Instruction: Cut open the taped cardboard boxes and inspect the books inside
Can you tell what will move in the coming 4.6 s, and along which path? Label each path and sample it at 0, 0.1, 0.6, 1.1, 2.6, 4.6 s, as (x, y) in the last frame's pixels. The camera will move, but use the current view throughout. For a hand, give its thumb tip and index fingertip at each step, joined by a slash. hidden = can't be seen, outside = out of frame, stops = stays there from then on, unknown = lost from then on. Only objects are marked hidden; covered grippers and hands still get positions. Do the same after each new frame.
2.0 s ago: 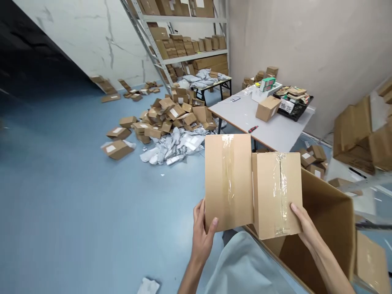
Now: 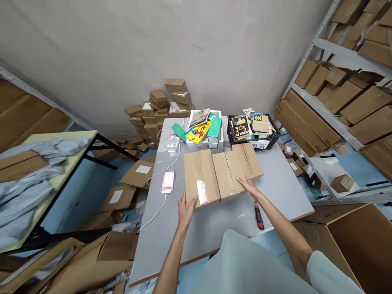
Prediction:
large taped cardboard box: (202, 177) (206, 176) (225, 169) stops
small taped cardboard box: (230, 174) (233, 174) (247, 170) stops
long taped cardboard box with white labels: outside outside outside outside outside (365, 200)
left hand: (195, 196)/(189, 191) (198, 194)/(192, 187) (220, 187)/(214, 180) (236, 234)/(233, 229) outside (379, 212)/(366, 211)
right hand: (236, 179)/(236, 176) (239, 178)/(239, 176) (251, 176)/(261, 173) (287, 249)/(289, 242) outside unknown

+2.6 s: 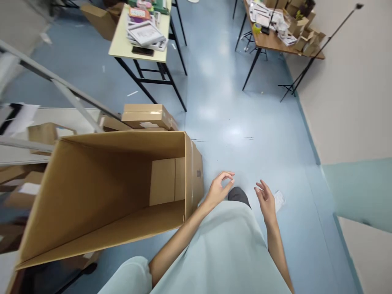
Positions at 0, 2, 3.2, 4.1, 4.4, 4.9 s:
long taped cardboard box with white labels: (148, 117) (124, 110) (181, 46) outside outside hidden
left hand: (233, 180)/(232, 181) (143, 114)/(143, 123) (193, 60)/(177, 67) outside outside unknown

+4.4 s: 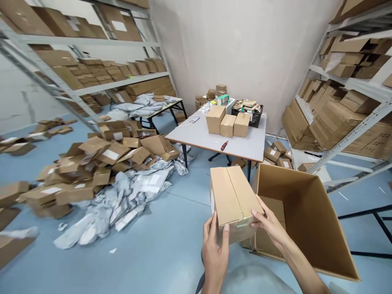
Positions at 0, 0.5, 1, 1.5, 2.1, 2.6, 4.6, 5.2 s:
long taped cardboard box with white labels: (235, 202) (190, 149) (171, 104) (194, 105) (247, 114) (249, 114) (239, 112) (249, 120)
left hand: (224, 224)/(217, 211) (188, 168)/(191, 162) (169, 126)/(169, 124) (191, 120)/(197, 116) (239, 128)/(245, 126) (240, 129)/(244, 128) (211, 119)/(207, 114) (231, 122)/(233, 121)
right hand: (253, 209)/(254, 193) (209, 167)/(223, 165) (185, 121)/(194, 123) (204, 120)/(212, 129) (251, 126)/(258, 130) (253, 127)/(258, 130) (212, 118)/(212, 120) (245, 128)/(256, 131)

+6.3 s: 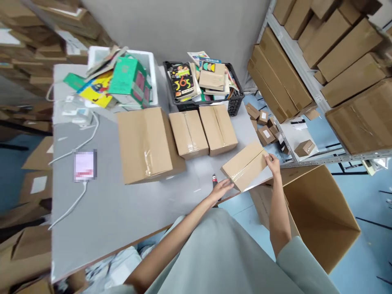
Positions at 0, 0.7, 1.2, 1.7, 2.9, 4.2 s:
long taped cardboard box with white labels: (246, 166) (148, 223) (138, 224) (145, 219) (129, 243) (130, 236)
left hand: (237, 184)/(233, 179) (128, 238)/(131, 223) (125, 241)/(124, 224) (128, 241)/(124, 231) (107, 237)/(111, 231) (105, 246)/(113, 233)
right hand: (266, 152)/(268, 153) (197, 214)/(207, 206) (184, 217)/(190, 209) (185, 220)/(191, 201) (181, 208)/(187, 197) (183, 214)/(190, 200)

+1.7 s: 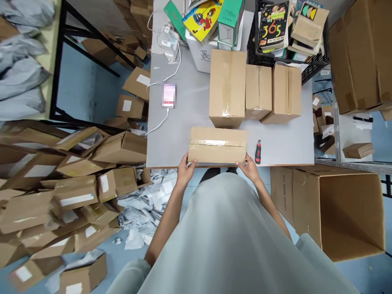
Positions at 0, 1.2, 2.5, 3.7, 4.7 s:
long taped cardboard box with white labels: (217, 146) (208, 157) (210, 152) (213, 153) (213, 156)
left hand: (197, 159)/(192, 152) (187, 149)/(186, 147) (186, 154)/(187, 150) (188, 150)/(190, 149) (187, 157)/(188, 153)
right hand: (236, 162)/(241, 151) (239, 150)/(241, 146) (240, 156)/(243, 149) (243, 147)/(243, 147) (243, 153)/(244, 151)

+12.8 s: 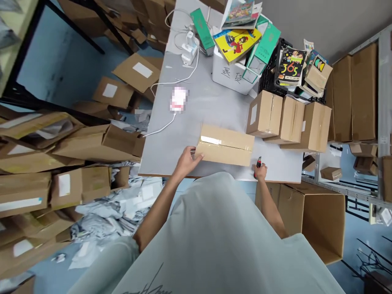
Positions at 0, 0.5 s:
left hand: (203, 154)/(196, 147) (208, 150)/(206, 134)
right hand: (254, 164)/(261, 163) (261, 157)/(259, 159)

